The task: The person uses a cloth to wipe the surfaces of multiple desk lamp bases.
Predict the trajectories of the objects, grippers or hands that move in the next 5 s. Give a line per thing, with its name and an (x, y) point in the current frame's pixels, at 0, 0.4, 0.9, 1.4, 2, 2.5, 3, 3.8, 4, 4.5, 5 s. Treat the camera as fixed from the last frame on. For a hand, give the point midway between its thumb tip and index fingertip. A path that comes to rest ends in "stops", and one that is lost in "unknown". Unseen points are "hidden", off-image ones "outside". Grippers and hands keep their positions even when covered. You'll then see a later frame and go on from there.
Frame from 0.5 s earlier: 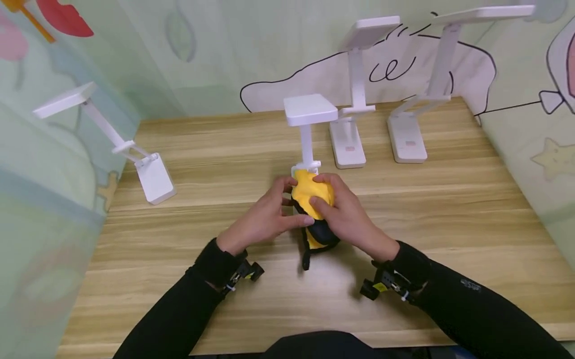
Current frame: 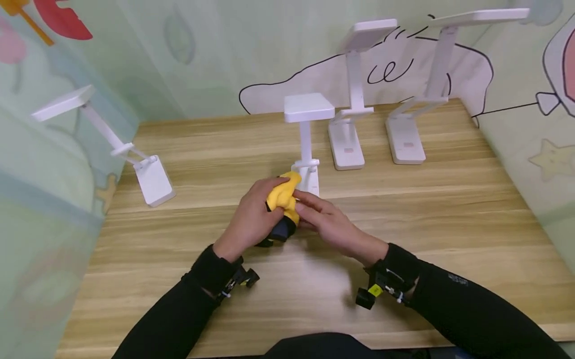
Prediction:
yellow and black cloth: (283, 206) (290, 191) (290, 186) (298, 183) (289, 166) (290, 165) (283, 196) (277, 190) (280, 194) (279, 200) (291, 199)
white folding desk lamp: (306, 154) (306, 153) (306, 155) (306, 154) (307, 155) (306, 155) (308, 154) (299, 142) stops
left hand: (292, 192) (293, 191) (291, 186) (298, 182) (298, 160) (295, 166) (293, 191) (282, 178) (291, 185) (291, 198) (297, 194)
right hand: (300, 199) (314, 203) (314, 202) (314, 202) (314, 202) (313, 202) (314, 202) (309, 189) stops

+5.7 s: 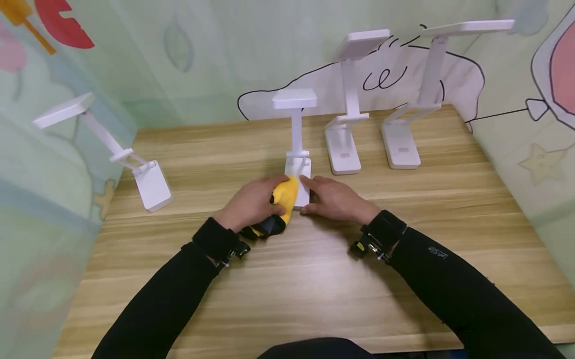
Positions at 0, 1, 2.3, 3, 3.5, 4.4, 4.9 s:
yellow and black cloth: (282, 202) (264, 201) (266, 200) (267, 200) (286, 200) (308, 188) (313, 189)
white folding desk lamp: (297, 147) (299, 142) (296, 116) stops
left hand: (293, 194) (272, 193) (273, 194) (273, 191) (290, 183) (306, 189) (307, 192)
right hand: (307, 193) (308, 193) (307, 164) (313, 168) (320, 177) (315, 181) (315, 182)

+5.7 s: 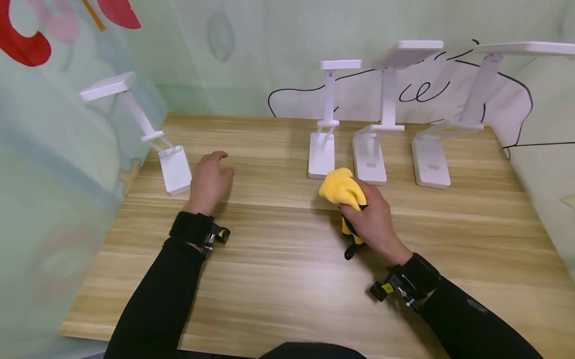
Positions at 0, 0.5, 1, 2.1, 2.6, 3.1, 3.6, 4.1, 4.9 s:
yellow and black cloth: (344, 195) (340, 196) (339, 199) (341, 199) (345, 200) (348, 201) (349, 202) (349, 202) (324, 208)
white folding desk lamp: (148, 131) (147, 130) (147, 130) (179, 136) (209, 143) (237, 151) (272, 162) (314, 178) (323, 178)
left hand: (236, 161) (200, 164) (192, 168) (221, 178) (247, 189) (267, 200) (292, 212) (313, 230) (320, 242)
right hand: (352, 191) (347, 191) (345, 195) (348, 195) (353, 196) (355, 196) (357, 196) (355, 199) (327, 216)

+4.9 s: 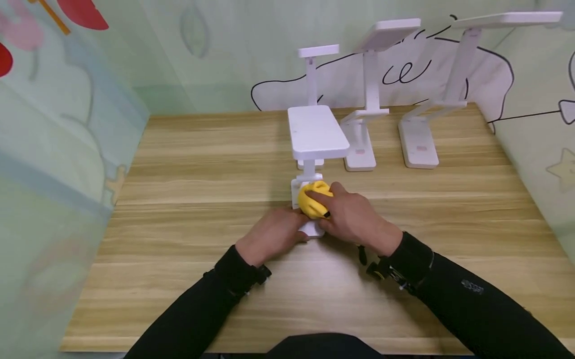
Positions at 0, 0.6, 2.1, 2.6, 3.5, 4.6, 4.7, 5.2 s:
yellow and black cloth: (314, 199) (301, 197) (345, 206) (335, 206) (317, 173) (338, 202) (340, 207) (333, 187)
white folding desk lamp: (309, 170) (312, 169) (329, 172) (326, 172) (328, 172) (321, 164) (319, 163) (318, 159)
left hand: (314, 233) (314, 231) (326, 233) (327, 233) (328, 229) (325, 221) (323, 220) (322, 217)
right hand: (319, 207) (309, 200) (354, 209) (343, 206) (340, 171) (348, 213) (349, 215) (341, 196)

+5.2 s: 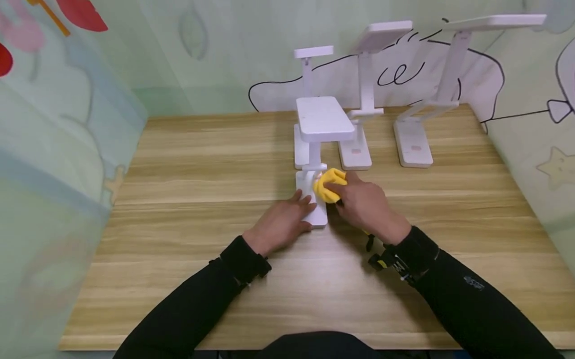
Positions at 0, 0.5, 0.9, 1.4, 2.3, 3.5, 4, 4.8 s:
yellow and black cloth: (330, 185) (324, 180) (330, 206) (318, 207) (336, 185) (316, 237) (345, 214) (339, 214)
left hand: (318, 215) (309, 209) stops
right hand: (338, 195) (333, 188) (339, 211) (328, 217) (343, 193) (328, 241) (352, 227) (348, 219)

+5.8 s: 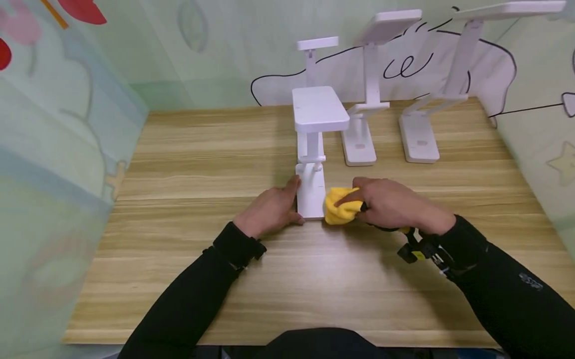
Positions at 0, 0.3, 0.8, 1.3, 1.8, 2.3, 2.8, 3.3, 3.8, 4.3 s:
yellow and black cloth: (341, 205) (322, 179) (330, 219) (315, 190) (338, 207) (320, 207) (284, 205) (292, 183) (305, 183) (285, 175)
left hand: (308, 198) (308, 199) (307, 199) (309, 199) (308, 199) (303, 193) (291, 184) (294, 182) (306, 185) (286, 177)
right hand: (348, 210) (329, 188) (342, 221) (324, 200) (348, 211) (325, 194) (290, 216) (321, 202) stops

